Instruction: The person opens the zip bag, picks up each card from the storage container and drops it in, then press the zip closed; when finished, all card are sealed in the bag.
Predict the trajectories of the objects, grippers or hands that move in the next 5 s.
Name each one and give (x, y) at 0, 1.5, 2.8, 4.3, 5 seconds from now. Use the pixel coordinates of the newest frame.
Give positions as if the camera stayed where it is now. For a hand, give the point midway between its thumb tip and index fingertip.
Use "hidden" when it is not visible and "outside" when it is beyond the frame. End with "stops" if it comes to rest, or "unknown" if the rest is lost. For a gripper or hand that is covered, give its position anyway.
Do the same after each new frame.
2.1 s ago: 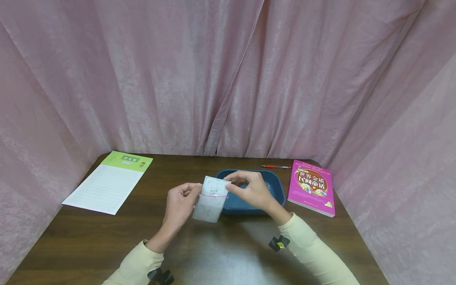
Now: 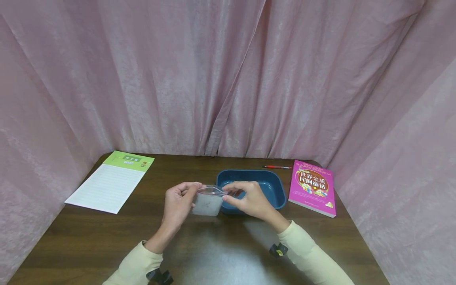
clear zip bag: (208, 202) (212, 210) (215, 213) (214, 214) (201, 213)
left hand: (199, 184) (197, 199) (205, 203) (207, 205) (193, 201)
right hand: (221, 194) (220, 200) (217, 203) (213, 205) (209, 204)

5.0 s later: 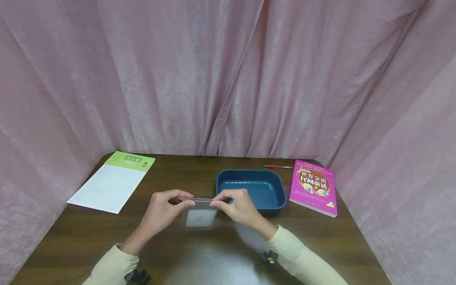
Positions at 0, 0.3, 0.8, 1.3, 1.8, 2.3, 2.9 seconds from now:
clear zip bag: (201, 213) (191, 213) (181, 208) (174, 203) stops
left hand: (192, 201) (183, 198) (172, 191) (167, 185) (165, 180) (166, 183) (167, 185)
right hand: (209, 204) (203, 201) (191, 195) (185, 189) (184, 183) (186, 183) (188, 186)

